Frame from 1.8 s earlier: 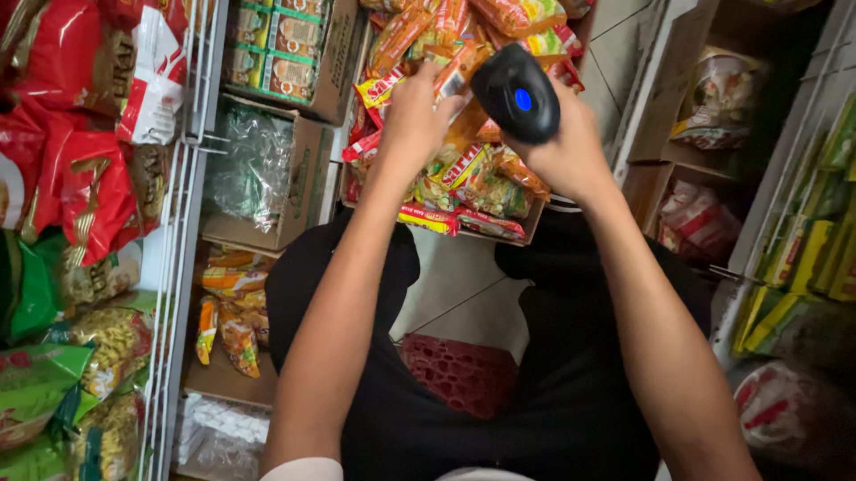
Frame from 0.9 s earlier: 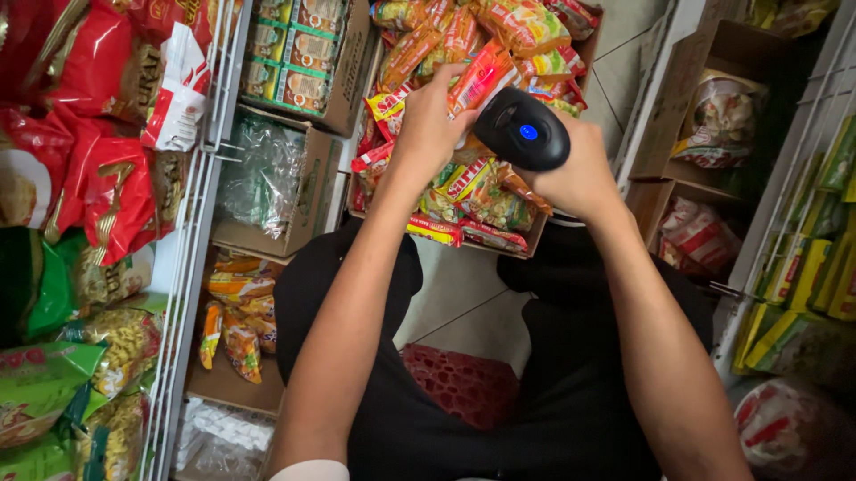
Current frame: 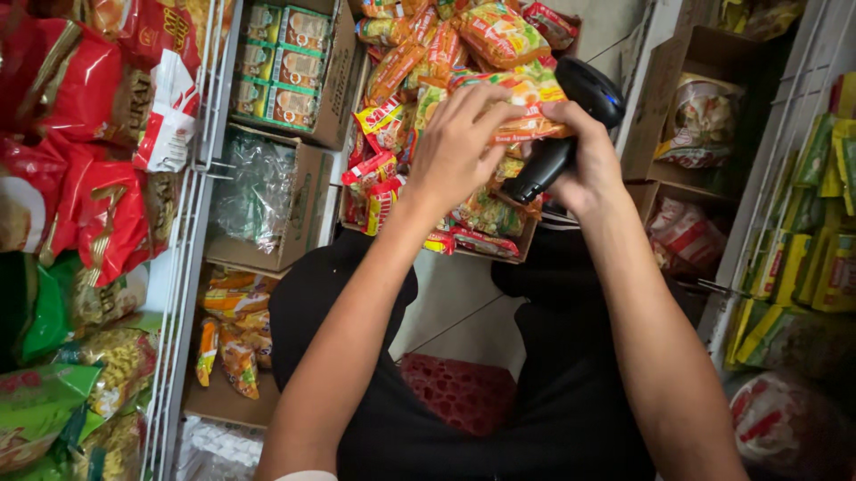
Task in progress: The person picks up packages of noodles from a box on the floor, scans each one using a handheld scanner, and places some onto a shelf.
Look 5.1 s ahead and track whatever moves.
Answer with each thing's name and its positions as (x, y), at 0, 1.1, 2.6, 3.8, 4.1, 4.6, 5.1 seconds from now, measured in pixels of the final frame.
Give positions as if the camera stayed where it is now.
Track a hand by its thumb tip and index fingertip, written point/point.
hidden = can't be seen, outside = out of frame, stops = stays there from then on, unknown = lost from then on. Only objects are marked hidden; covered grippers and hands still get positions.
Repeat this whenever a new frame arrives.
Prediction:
black handheld barcode scanner: (578, 110) (442, 65) hidden (495, 160) (486, 150) (449, 158) (538, 122)
orange and yellow instant noodle packet: (519, 110) (276, 172) hidden hidden hidden hidden hidden
orange and yellow instant noodle packet: hidden hidden hidden hidden (379, 137) (388, 135) (445, 153)
left hand: (502, 145)/(519, 109) (343, 212)/(213, 59) unknown
right hand: (547, 100)/(537, 87) (382, 146)/(402, 91) unknown

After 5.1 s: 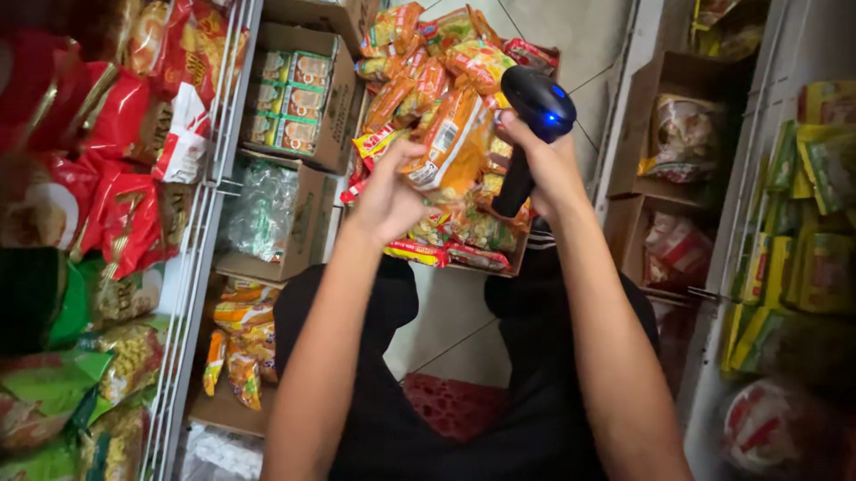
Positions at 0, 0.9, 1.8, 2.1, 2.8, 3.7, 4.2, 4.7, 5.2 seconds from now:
black handheld barcode scanner: (535, 110) (489, 147) (559, 121) (563, 111) (557, 123) hidden hidden hidden hidden
orange and yellow instant noodle packet: (451, 140) (441, 93) (502, 138) (509, 142) (469, 146) hidden hidden hidden hidden
left hand: (421, 148)/(454, 144) (410, 107)/(442, 100) (503, 192)/(486, 110) (480, 193)/(505, 112) (460, 175)/(444, 132) unknown
right hand: (508, 120)/(515, 102) (490, 174)/(493, 140) (542, 103)/(531, 103) (539, 104)/(522, 96) (522, 141)/(518, 127) unknown

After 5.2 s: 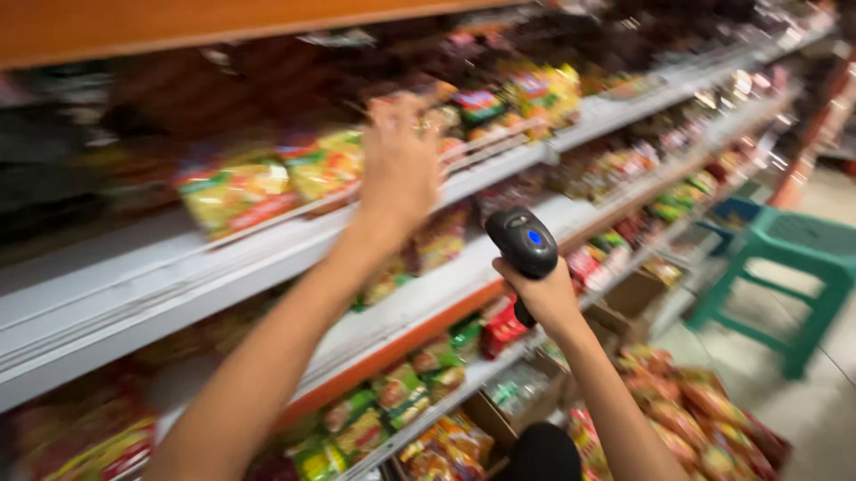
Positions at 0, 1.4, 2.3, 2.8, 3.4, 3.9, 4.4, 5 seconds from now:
black handheld barcode scanner: (523, 244) (707, 441) (674, 460) (675, 451) (706, 423) (715, 424) (691, 414) (528, 312)
orange and yellow instant noodle packet: hidden hidden (644, 441) (646, 441) (670, 419) (668, 413) (628, 411) (464, 338)
left hand: (432, 165)/(434, 122) outside (640, 455)/(639, 431) (639, 458)/(638, 426) (655, 437)/(668, 412) (652, 418)/(647, 405) (617, 419)/(615, 388) (456, 354)/(449, 303)
right hand: (496, 267)/(505, 270) (689, 454)/(699, 454) outside/(691, 470) (672, 470)/(683, 457) (680, 411)/(677, 410) (692, 414)/(683, 409) (659, 415)/(670, 411) (505, 334)/(511, 314)

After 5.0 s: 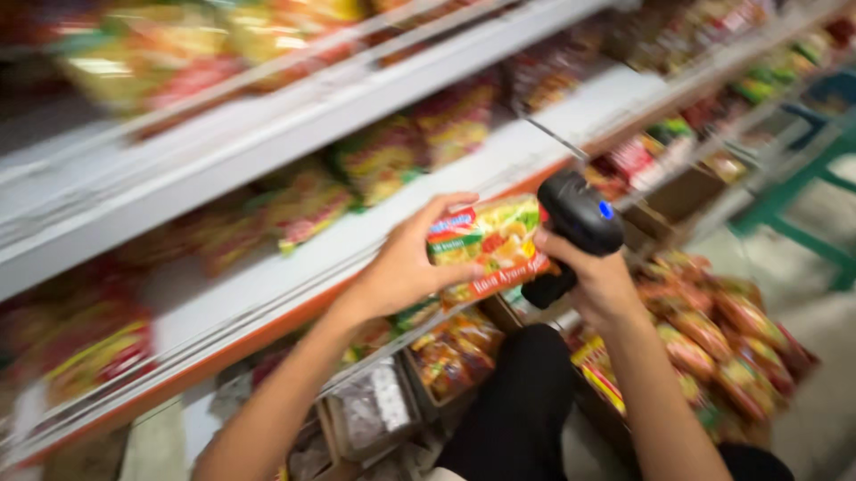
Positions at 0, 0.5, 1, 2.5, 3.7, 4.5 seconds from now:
black handheld barcode scanner: (578, 216) (416, 60) (396, 85) (760, 359) (804, 347) (702, 356)
orange and yellow instant noodle packet: (488, 249) (130, 7) (193, 67) hidden hidden hidden
left hand: (478, 272)/(471, 202) (114, 40)/outside (205, 84)/outside (636, 330)/(640, 320) (692, 327)/(691, 327) (661, 344)/(663, 308)
right hand: (543, 244)/(552, 218) (366, 114)/(374, 91) (354, 130)/(365, 93) (731, 353)/(732, 359) (771, 349)/(772, 347) (702, 380)/(712, 359)

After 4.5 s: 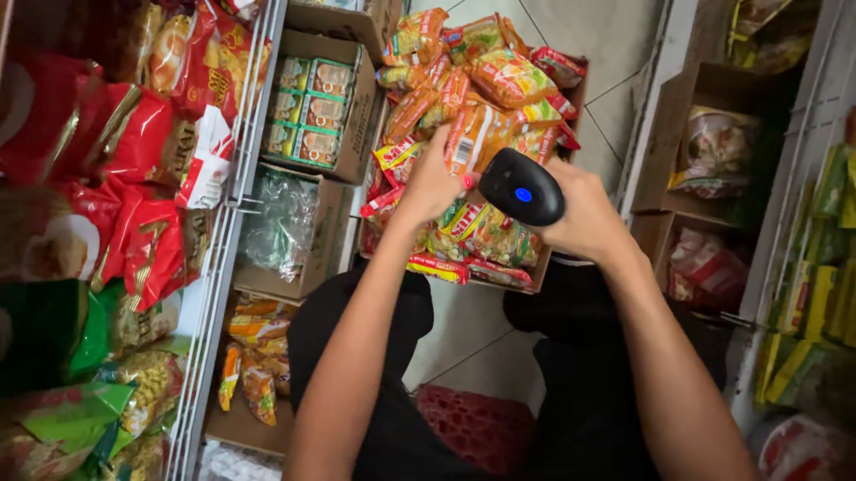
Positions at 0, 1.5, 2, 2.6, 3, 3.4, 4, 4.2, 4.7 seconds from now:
black handheld barcode scanner: (520, 187) (605, 149) (607, 146) (600, 152) (567, 141) (398, 116) hidden hidden hidden
orange and yellow instant noodle packet: (481, 140) (518, 155) (506, 153) (502, 157) (460, 169) (163, 238) hidden hidden hidden
left hand: (475, 177)/(458, 127) (470, 148)/(485, 137) (444, 146)/(451, 147) (486, 164)/(445, 112) (453, 214)/(419, 136) (173, 375)/outside unknown
right hand: (531, 217)/(531, 185) (574, 160)/(576, 139) (562, 166)/(582, 150) (556, 171)/(573, 160) (516, 160)/(533, 145) (311, 177)/(337, 119) unknown

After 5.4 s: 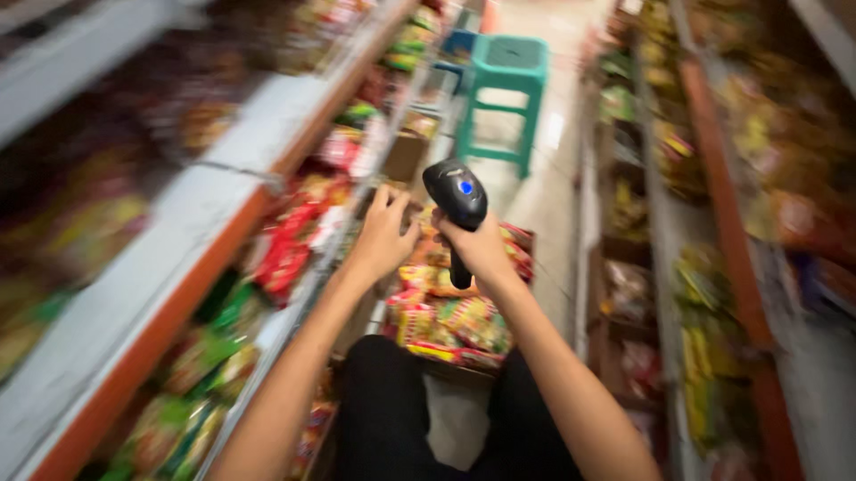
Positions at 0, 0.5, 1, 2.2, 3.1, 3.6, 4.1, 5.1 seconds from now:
black handheld barcode scanner: (456, 196) (541, 278) (545, 253) (539, 250) (527, 264) (550, 266) (511, 289) (529, 272)
orange and yellow instant noodle packet: (496, 228) (496, 228) (496, 228) (500, 211) (493, 280) (505, 268) (487, 255) (494, 255)
left hand: (417, 225)/(416, 205) (484, 277)/(485, 274) (493, 298)/(496, 283) (488, 227)/(480, 221) (468, 263)/(468, 268) (505, 280)/(499, 266) (490, 275)/(478, 242) (486, 271)/(487, 254)
right hand: (437, 221)/(439, 214) (527, 282)/(531, 283) (535, 266)/(542, 262) (526, 266)/(530, 265) (505, 274)/(514, 274) (530, 271)/(533, 271) (518, 305)/(519, 291) (519, 264)/(515, 273)

